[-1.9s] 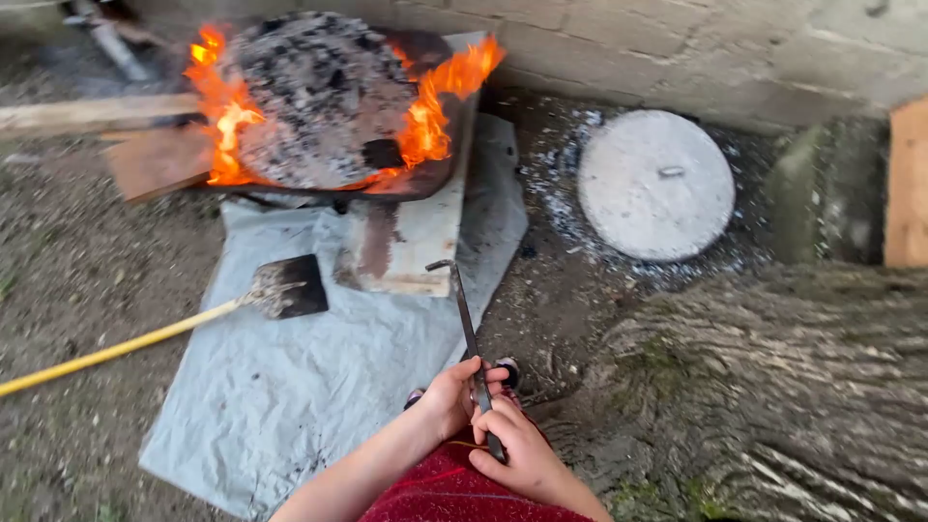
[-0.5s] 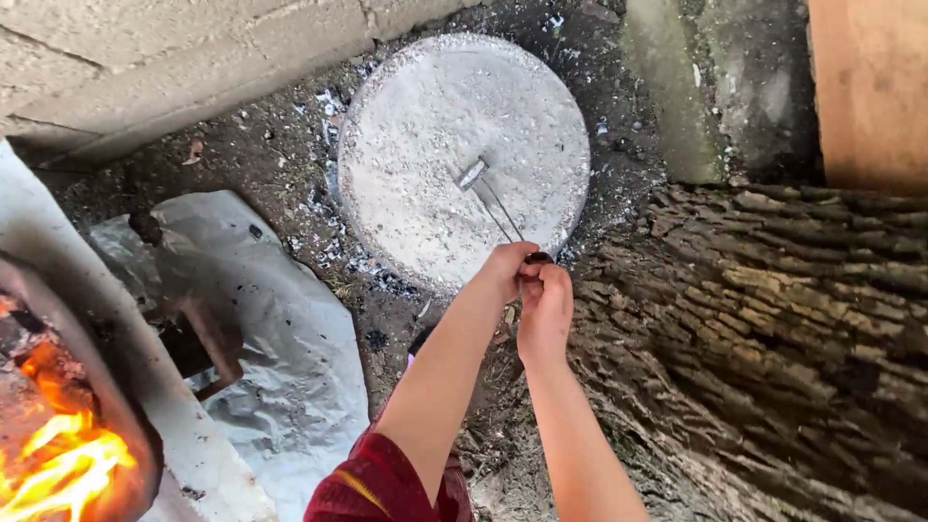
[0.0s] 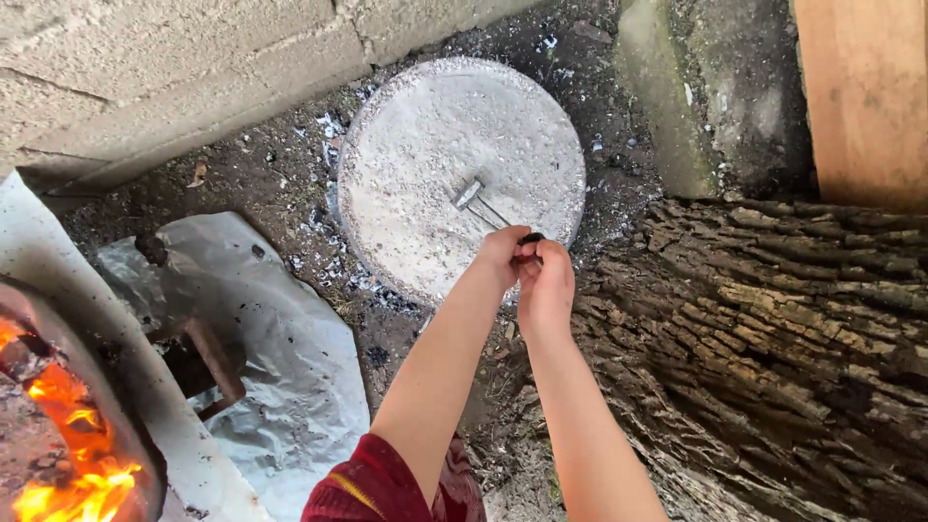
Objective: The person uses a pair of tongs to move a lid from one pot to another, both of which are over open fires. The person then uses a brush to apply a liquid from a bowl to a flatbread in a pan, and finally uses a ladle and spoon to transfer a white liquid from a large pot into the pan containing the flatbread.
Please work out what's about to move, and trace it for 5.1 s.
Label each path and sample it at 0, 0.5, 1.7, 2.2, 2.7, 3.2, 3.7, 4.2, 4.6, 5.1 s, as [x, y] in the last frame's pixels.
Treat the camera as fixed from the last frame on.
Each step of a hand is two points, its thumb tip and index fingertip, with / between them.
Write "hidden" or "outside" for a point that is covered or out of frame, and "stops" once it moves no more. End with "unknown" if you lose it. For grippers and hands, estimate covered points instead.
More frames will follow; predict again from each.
dark metal tongs with hooked tips: [500, 225] [491, 280] outside outside outside outside outside outside outside outside
round ash-gray metal lid with handle: [463, 183] [448, 215] outside outside outside outside outside outside hidden hidden
left hand: [533, 231]/[531, 240] [528, 267]/[527, 271] outside outside outside outside outside outside outside outside
right hand: [541, 245]/[533, 256] [537, 320]/[524, 332] outside outside outside outside outside outside outside outside

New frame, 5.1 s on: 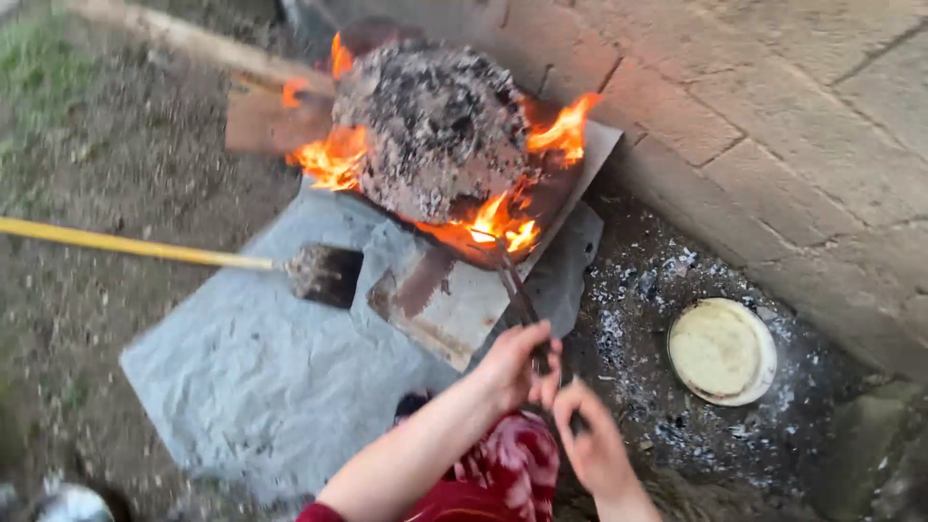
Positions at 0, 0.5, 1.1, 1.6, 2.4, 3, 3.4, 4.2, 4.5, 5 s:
dark metal tongs with hooked tips: [531, 322] [480, 100] [466, 57] [473, 52] [655, 102] [863, 268] [874, 340] [823, 382] [813, 378] [727, 477]
round metal lid covered with embers: [432, 130] [432, 130] [427, 135] [430, 133] [522, 200] [678, 287] [714, 323] [716, 335] [714, 342] [714, 342]
black charcoal chunk: hidden hidden hidden hidden [515, 297] hidden hidden hidden hidden [662, 393]
left hand: [545, 326]/[553, 342] [497, 145]/[478, 104] [487, 80]/[471, 61] [482, 78]/[481, 66] [647, 125]/[655, 118] [812, 284]/[823, 281] [839, 349]/[844, 342] [789, 387]/[806, 385] [784, 387]/[810, 379] [602, 391]/[602, 381]
right hand: [579, 438]/[561, 426] [530, 50]/[522, 75] [479, 0]/[478, 22] [483, 1]/[483, 21] [717, 38]/[700, 58] outside outside [883, 389]/[866, 392] [848, 378]/[840, 383] [732, 412]/[746, 424]

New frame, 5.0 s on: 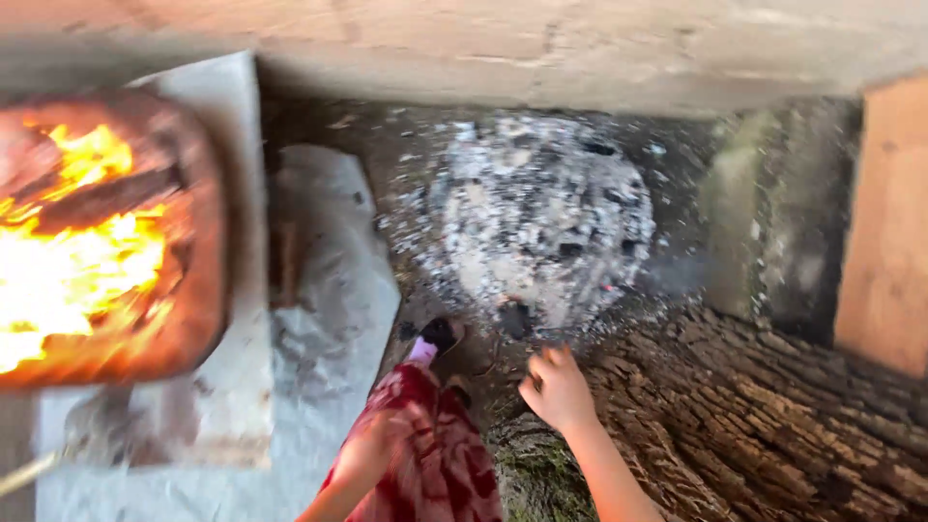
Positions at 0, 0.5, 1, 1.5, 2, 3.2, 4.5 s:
dark metal tongs with hooked tips: [560, 443] outside outside outside outside outside outside
round ash-gray metal lid with handle: hidden hidden outside outside outside outside [57, 272]
left hand: [389, 439]/[395, 413] outside/[283, 507] outside outside outside outside outside
right hand: [528, 376]/[545, 385] outside outside outside outside outside outside

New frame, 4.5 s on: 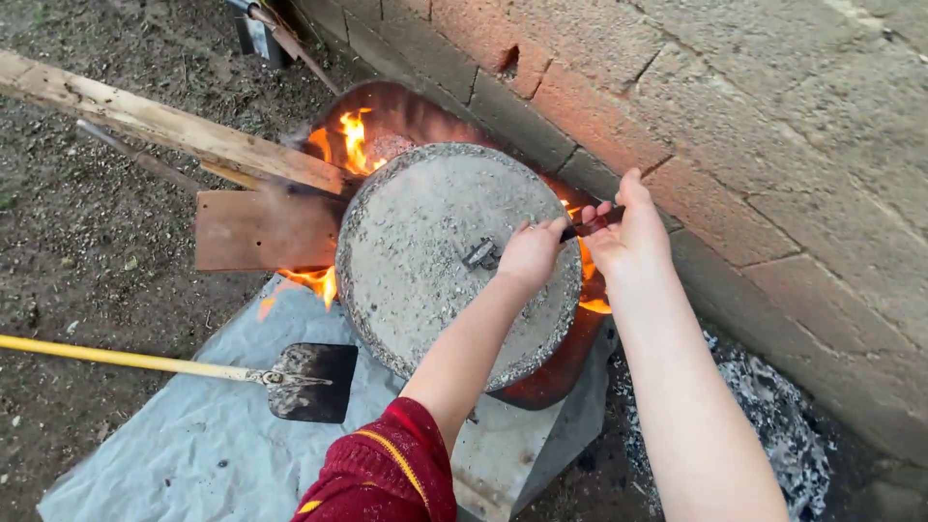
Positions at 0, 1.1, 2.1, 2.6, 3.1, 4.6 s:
dark metal tongs with hooked tips: [566, 233] [559, 180] [540, 468] hidden hidden hidden
round ash-gray metal lid with handle: [458, 264] [471, 231] [480, 246] stops
left hand: [565, 245]/[561, 233] [563, 194]/[558, 180] unknown
right hand: [633, 168]/[625, 200] [607, 96]/[601, 131] [512, 458]/[540, 482] unknown

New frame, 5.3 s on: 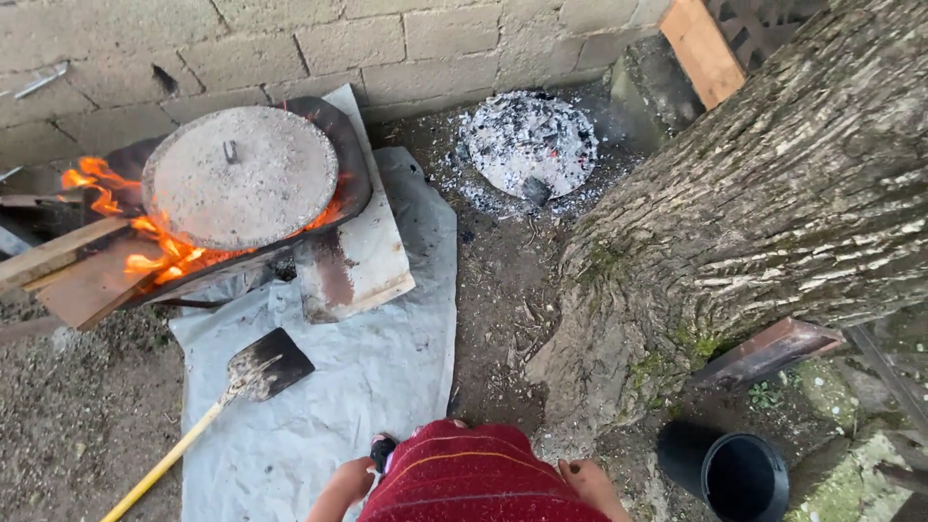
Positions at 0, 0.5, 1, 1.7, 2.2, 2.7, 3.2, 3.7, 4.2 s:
dark metal tongs with hooked tips: hidden [567, 382] [520, 271] [540, 237] [537, 237] [531, 217] [531, 213] [535, 204] [545, 216]
black charcoal chunk: [536, 190] [536, 190] [536, 190] [536, 190] [536, 190] [531, 184] [532, 175] [533, 165] [530, 173]
left hand: [367, 474]/[376, 465] [363, 467]/[369, 456] [463, 286]/[471, 294] [528, 250]/[525, 255] [534, 246]/[528, 252] [532, 223]/[527, 232] [532, 218]/[529, 228] [534, 210]/[532, 221] [524, 235]/[521, 241]
right hand: [556, 458]/[569, 483] [595, 385]/[581, 380] [509, 317]/[508, 290] [533, 243]/[527, 248] [537, 229]/[533, 233] [534, 206]/[529, 210] [527, 214]/[523, 220] [532, 202]/[528, 205] [542, 219]/[546, 217]

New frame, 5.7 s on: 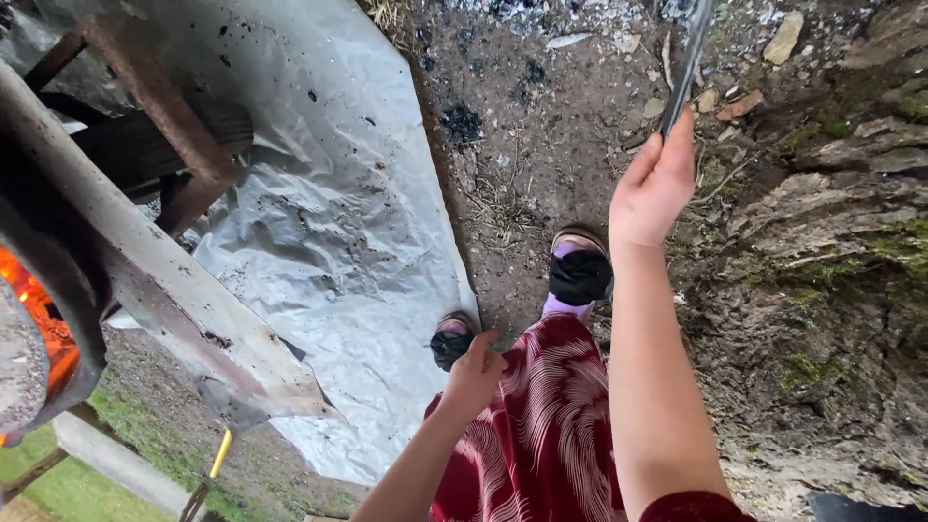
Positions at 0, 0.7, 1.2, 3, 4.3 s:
dark metal tongs with hooked tips: [666, 133] [683, 164] [699, 278] outside outside
left hand: [500, 361]/[498, 336] [497, 371]/[497, 343] [503, 422]/[513, 400] outside outside
right hand: [662, 139]/[688, 108] [676, 174]/[700, 149] [682, 280]/[679, 285] outside outside

